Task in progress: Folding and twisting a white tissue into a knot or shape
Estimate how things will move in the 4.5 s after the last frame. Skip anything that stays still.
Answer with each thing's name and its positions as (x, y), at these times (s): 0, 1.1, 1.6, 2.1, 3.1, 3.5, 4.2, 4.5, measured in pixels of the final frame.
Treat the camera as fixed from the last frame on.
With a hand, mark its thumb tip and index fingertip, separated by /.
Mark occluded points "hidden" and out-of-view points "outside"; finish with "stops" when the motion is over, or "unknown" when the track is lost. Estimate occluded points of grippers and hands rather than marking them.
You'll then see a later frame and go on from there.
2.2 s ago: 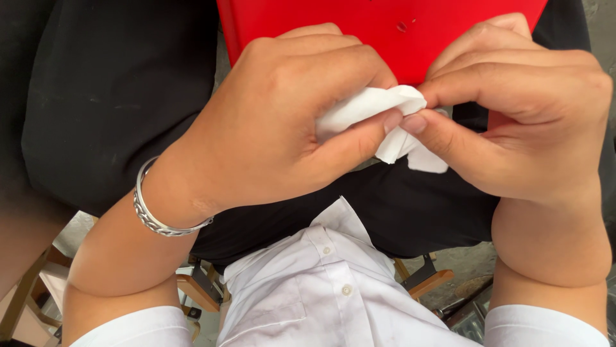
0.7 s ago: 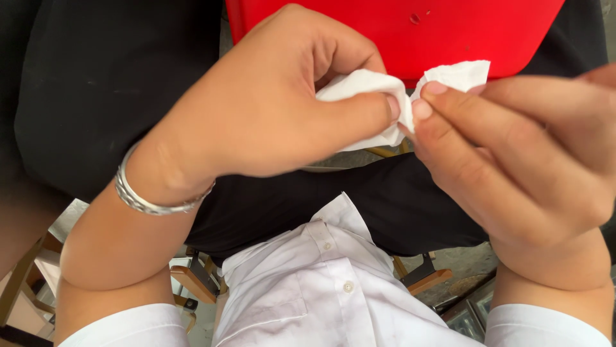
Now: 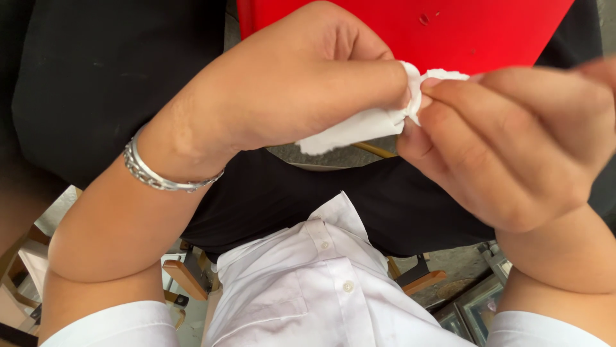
white tissue: (404, 106) (415, 109) (412, 105) (409, 94) (397, 69) (405, 90) (413, 98) (437, 129)
left hand: (404, 94)/(344, 115) (432, 118)/(419, 101) (400, 110)/(411, 92) (409, 103)/(387, 92) (394, 81)/(347, 108) (407, 107)/(363, 125) (446, 104)/(427, 94) (471, 97)/(448, 98)
right hand: (414, 123)/(426, 101) (427, 117)/(438, 109) (421, 84)/(434, 101) (426, 76)/(435, 93) (434, 89)/(421, 90) (440, 104)/(417, 105) (436, 83)/(443, 106) (439, 103)/(450, 114)

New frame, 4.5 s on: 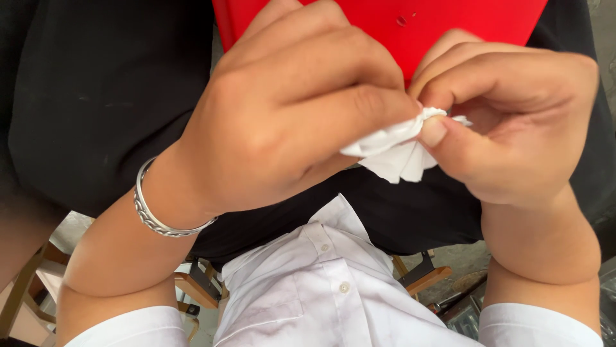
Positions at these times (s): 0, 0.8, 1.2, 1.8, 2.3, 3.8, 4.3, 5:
white tissue: (402, 143) (385, 121) (380, 107) (381, 95) (381, 94) (400, 149) (395, 130) (394, 141)
left hand: (414, 121)/(405, 116) (422, 122)/(404, 105) (426, 121)/(393, 138) (369, 114)/(329, 125) (363, 117)/(318, 127) (418, 145)/(412, 127) (400, 116)/(380, 113) (416, 112)/(391, 120)
right hand: (408, 115)/(422, 122) (421, 126)/(431, 115) (421, 130)/(442, 115) (396, 115)/(398, 129) (413, 122)/(381, 132) (414, 121)/(432, 125) (406, 108)/(414, 112) (413, 102)/(428, 111)

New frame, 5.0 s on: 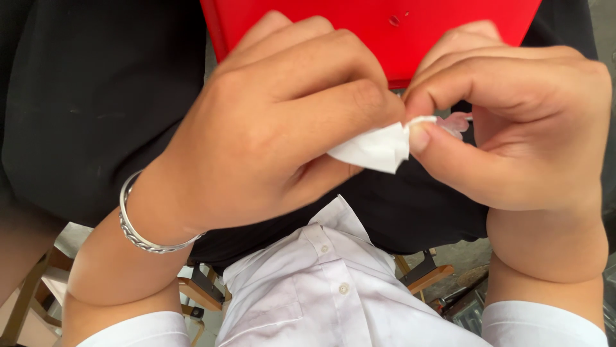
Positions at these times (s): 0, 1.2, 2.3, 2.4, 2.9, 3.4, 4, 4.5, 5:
white tissue: (385, 145) (382, 111) (381, 120) (378, 121) (378, 122) (378, 120) (379, 114) (387, 116) (394, 122)
left hand: (403, 117)/(380, 125) (372, 132)/(392, 87) (371, 113)/(382, 113) (374, 119)/(385, 115) (381, 113)/(378, 114) (374, 114)/(370, 105) (377, 116)/(371, 112) (389, 129)/(381, 121) (377, 122)/(384, 116)
right hand: (404, 104)/(419, 112) (424, 99)/(452, 94) (391, 97)/(411, 108) (397, 99)/(415, 107) (393, 99)/(403, 111) (395, 111)/(412, 119) (389, 119)/(399, 101) (393, 110)/(405, 116) (406, 121)/(409, 130)

